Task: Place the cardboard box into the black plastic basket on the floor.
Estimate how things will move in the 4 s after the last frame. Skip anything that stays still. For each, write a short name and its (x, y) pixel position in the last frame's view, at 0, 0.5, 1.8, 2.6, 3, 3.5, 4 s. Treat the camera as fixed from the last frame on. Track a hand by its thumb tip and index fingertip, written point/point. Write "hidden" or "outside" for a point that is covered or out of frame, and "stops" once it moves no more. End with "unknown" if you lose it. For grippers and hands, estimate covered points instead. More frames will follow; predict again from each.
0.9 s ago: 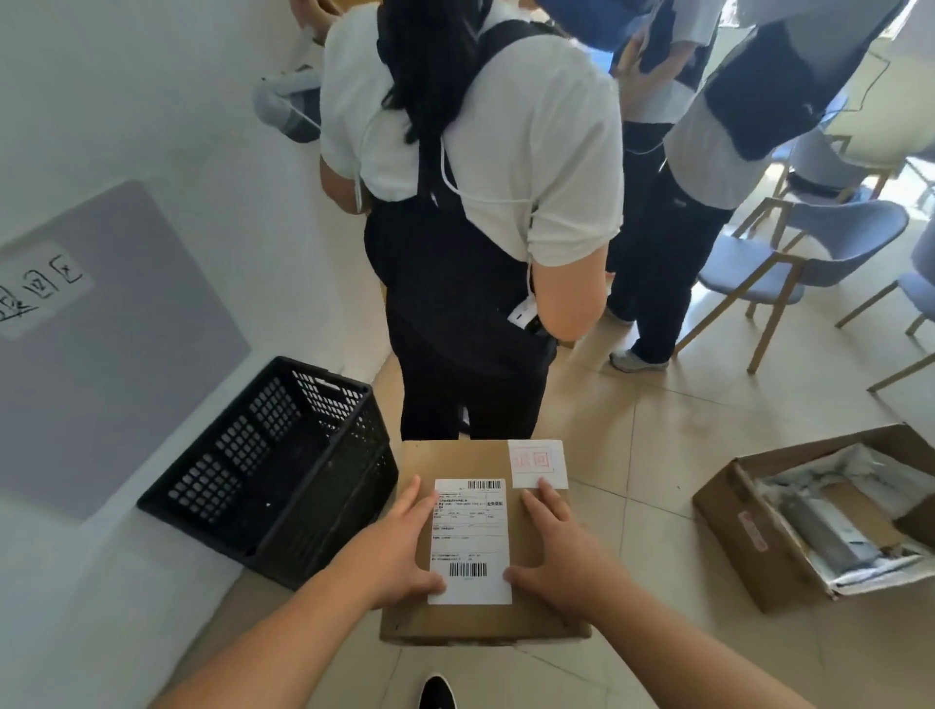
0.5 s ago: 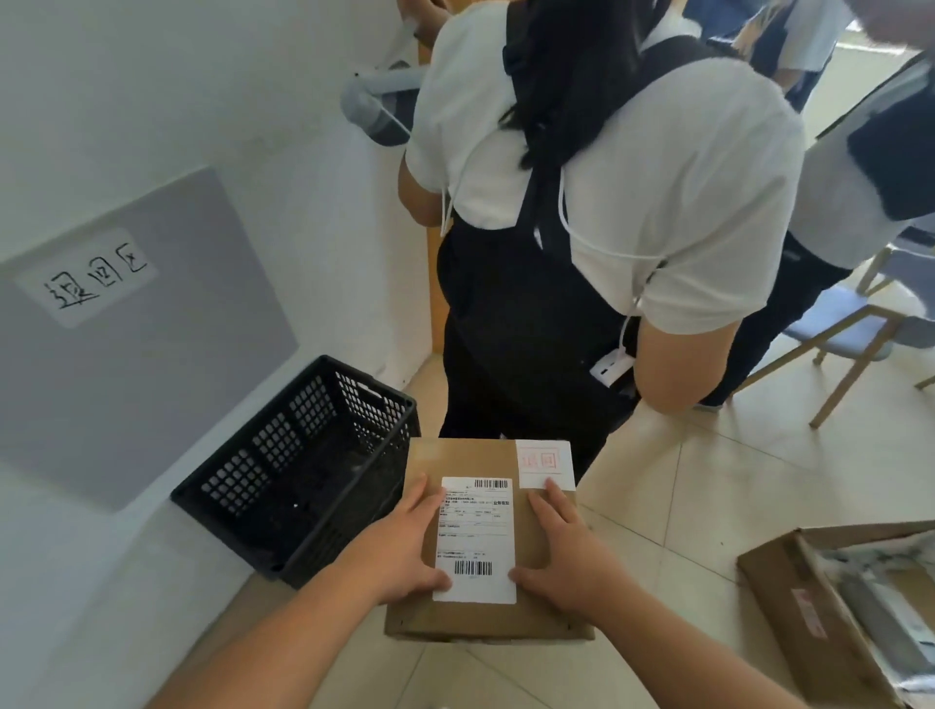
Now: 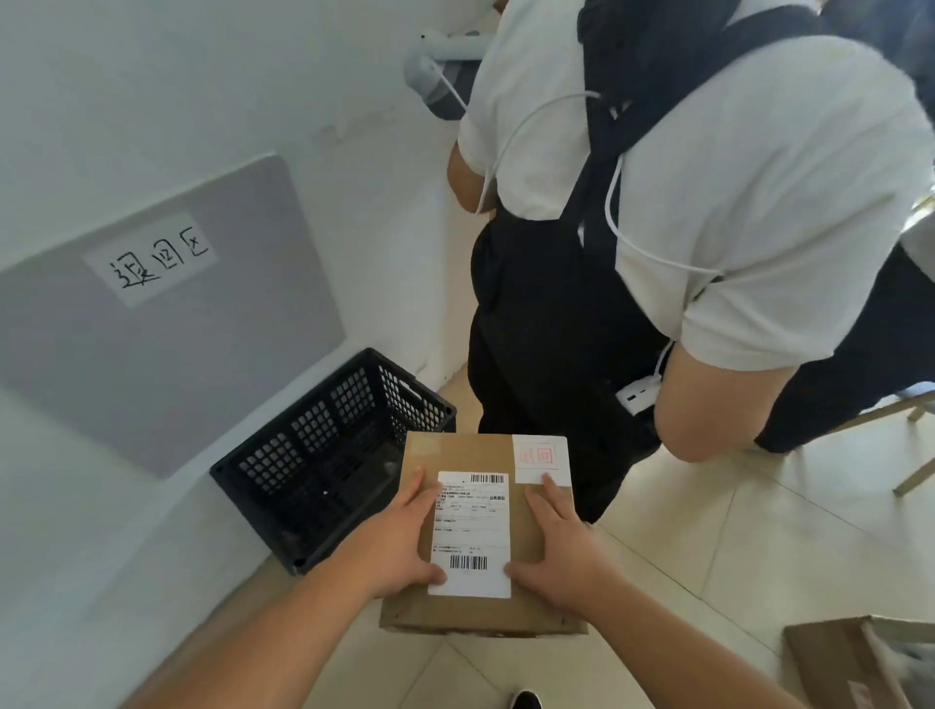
brown cardboard box with shipping label: (485, 531) (460, 506) (383, 420) (343, 414) (341, 435) (351, 466) (356, 471)
left hand: (444, 570)/(434, 470) (434, 556)/(394, 469) (376, 458)/(327, 408) (344, 443)/(297, 412) (340, 462)/(299, 435) (352, 490)/(314, 466) (355, 496)/(322, 473)
right hand: (506, 562)/(531, 480) (489, 528)/(490, 445) (410, 427)/(394, 378) (369, 415)/(348, 377) (364, 435)/(346, 403) (381, 467)/(358, 438) (386, 469)/(362, 444)

